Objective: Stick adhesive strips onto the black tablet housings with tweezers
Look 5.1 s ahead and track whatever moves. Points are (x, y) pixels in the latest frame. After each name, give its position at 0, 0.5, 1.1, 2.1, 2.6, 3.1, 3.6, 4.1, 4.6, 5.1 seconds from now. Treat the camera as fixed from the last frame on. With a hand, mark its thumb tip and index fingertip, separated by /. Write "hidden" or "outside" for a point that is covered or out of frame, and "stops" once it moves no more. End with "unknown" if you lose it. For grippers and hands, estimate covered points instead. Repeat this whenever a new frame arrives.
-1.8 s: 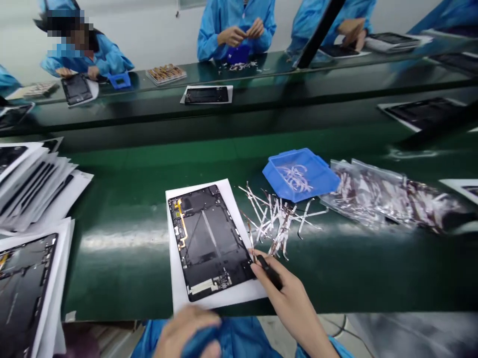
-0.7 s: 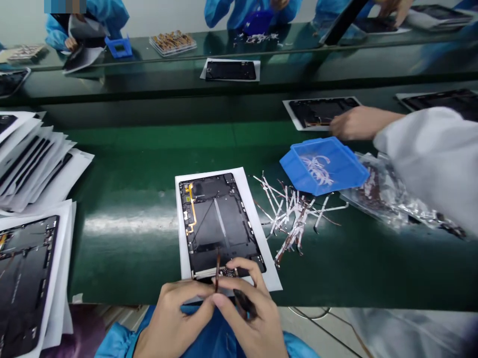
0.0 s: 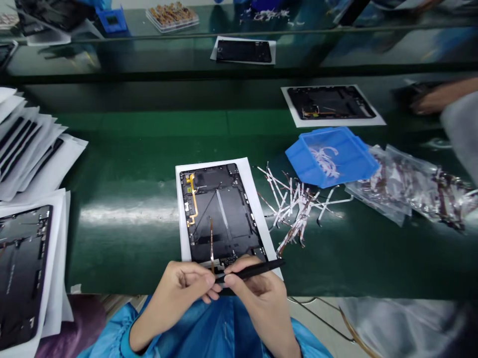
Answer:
black tweezers: (250, 271) (249, 266) (240, 257) (223, 231) (223, 231) (223, 229) (223, 220) (221, 221) (201, 245) (201, 245)
thin copper adhesive strip with white backing: (212, 245) (224, 246) (217, 237) (203, 215) (203, 214) (202, 213) (190, 244) (188, 246) (189, 247) (188, 255)
left hand: (214, 274)/(218, 286) (209, 282)/(220, 274) (194, 264)/(199, 255) (184, 237)/(186, 238) (186, 236)/(186, 238) (186, 236)/(186, 239) (181, 267)/(188, 266) (163, 283)/(178, 268) (179, 271)/(192, 267) (180, 269)/(177, 276)
right hand: (226, 271)/(230, 273) (228, 266)/(232, 265) (219, 252)/(225, 256) (202, 229)/(208, 231) (201, 230)/(206, 231) (202, 228)/(207, 229) (203, 220)/(209, 219) (202, 218)/(205, 218) (197, 242)/(196, 237) (191, 244)/(195, 241)

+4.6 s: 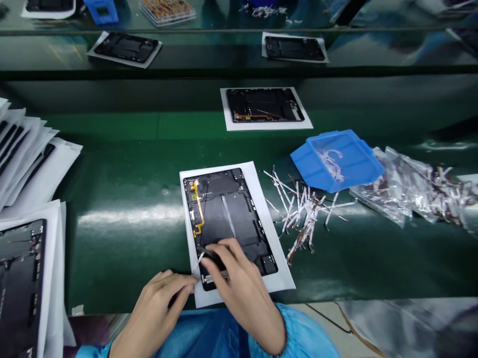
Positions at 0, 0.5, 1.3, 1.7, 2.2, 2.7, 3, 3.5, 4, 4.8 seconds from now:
black tweezers: (214, 258) (212, 256) (218, 255) (214, 253) (212, 262) (231, 283) (218, 290) (226, 284) outside (221, 257)
thin copper adhesive strip with white backing: (199, 260) (198, 268) (202, 257) (200, 260) (196, 266) (209, 276) (207, 273) (207, 269) (206, 263) (205, 242)
left hand: (190, 285)/(203, 281) (191, 283)/(188, 291) (192, 275)/(189, 282) (191, 274)/(190, 282) (191, 276)/(193, 275) (203, 272)/(206, 277) (202, 273)/(211, 269) (200, 272)/(210, 267) (201, 255)/(213, 233) (192, 260)/(193, 204)
right hand: (210, 255)/(207, 249) (201, 256)/(205, 252) (213, 250)/(209, 247) (209, 249)/(207, 245) (218, 256)/(206, 255) (215, 274)/(212, 278) (222, 271)/(206, 276) (220, 267)/(211, 273) (409, 169)/(402, 164) (217, 237)/(201, 245)

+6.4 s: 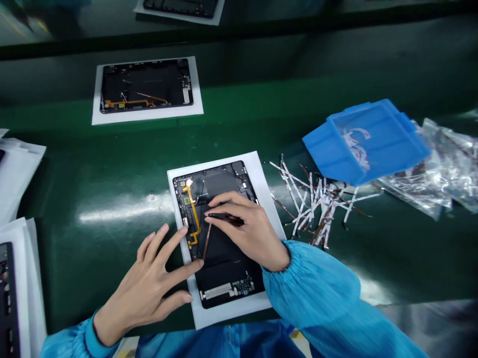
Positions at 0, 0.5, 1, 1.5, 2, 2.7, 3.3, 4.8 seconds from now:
black tweezers: (226, 218) (222, 214) (222, 213) (222, 214) (221, 214) (220, 213) (219, 210) (238, 196)
thin copper adhesive strip with white backing: (207, 241) (206, 236) (206, 236) (206, 235) (206, 230) (207, 229) (205, 229) (203, 234)
left hand: (190, 289)/(203, 260) (191, 284)/(206, 258) (189, 280)/(206, 259) (191, 277)/(206, 259) (197, 240)/(205, 223) (195, 231)/(200, 211) (195, 231)/(198, 213) (201, 201)/(201, 189)
right hand: (208, 216)/(205, 216) (207, 212)/(206, 211) (211, 210)/(207, 211) (212, 209)/(207, 211) (214, 209)/(206, 206) (217, 206)/(208, 206) (214, 204)/(208, 203) (234, 196)/(224, 191)

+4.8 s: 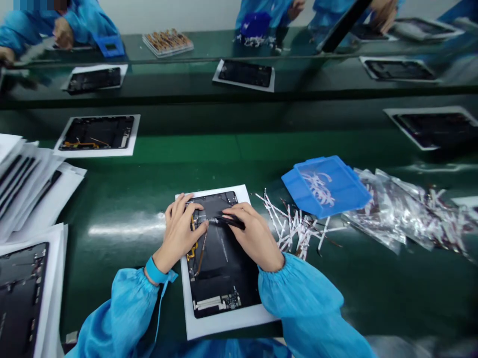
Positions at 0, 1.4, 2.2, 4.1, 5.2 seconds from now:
black tweezers: (232, 221) (221, 217) outside (377, 205) (250, 271)
thin copper adhesive strip with white backing: (202, 249) (205, 237) (195, 233) (195, 233) (203, 261)
left hand: (203, 222)/(204, 213) (177, 199)/(179, 194) (245, 310)/(251, 297) unknown
right hand: (229, 220)/(222, 216) (216, 222)/(215, 218) (270, 349)/(249, 357) (353, 200)/(342, 197) (264, 259)/(238, 242)

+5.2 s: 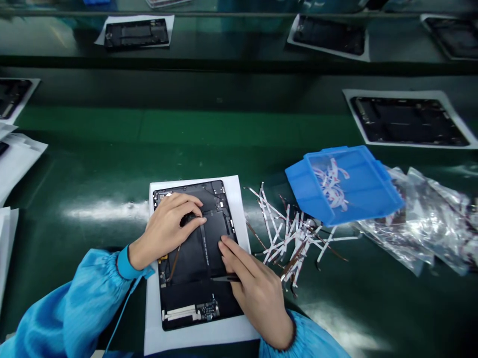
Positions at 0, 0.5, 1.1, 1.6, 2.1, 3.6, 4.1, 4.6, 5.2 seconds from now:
black tweezers: (224, 278) (224, 278) (204, 276) (234, 238) (291, 256) hidden hidden hidden (298, 292)
black tablet housing on white sheet: (199, 253) (199, 253) (199, 253) (201, 259) (191, 295) hidden hidden hidden hidden
thin copper adhesive strip with white backing: (176, 259) (176, 260) (174, 257) (174, 257) (143, 281) hidden hidden hidden hidden
left hand: (204, 217)/(200, 218) (203, 216)/(200, 214) (188, 203)/(199, 197) (184, 187)/(185, 180) (104, 185)/(100, 181) (186, 170)/(182, 149) (185, 169)/(181, 148) stops
right hand: (244, 265)/(216, 243) (246, 267)/(218, 243) (223, 260)/(197, 237) (231, 225)/(217, 212) (277, 230)/(270, 215) unknown

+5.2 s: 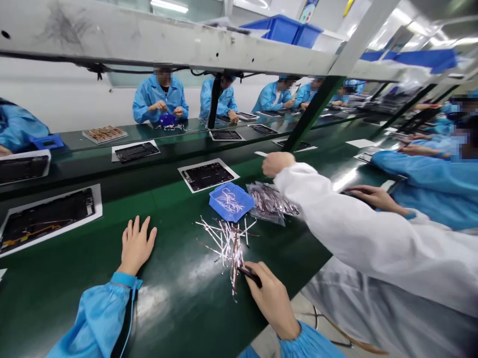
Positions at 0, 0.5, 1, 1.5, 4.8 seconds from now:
black tweezers: (250, 274) (195, 244) (188, 239) (197, 235) hidden
left hand: (154, 229)/(148, 218) (154, 230)/(149, 218) (154, 230)/(149, 219) (152, 229)/(149, 220) outside
right hand: (250, 273)/(242, 265) (209, 242)/(204, 241) (202, 239)/(194, 239) (188, 243)/(190, 249) unknown

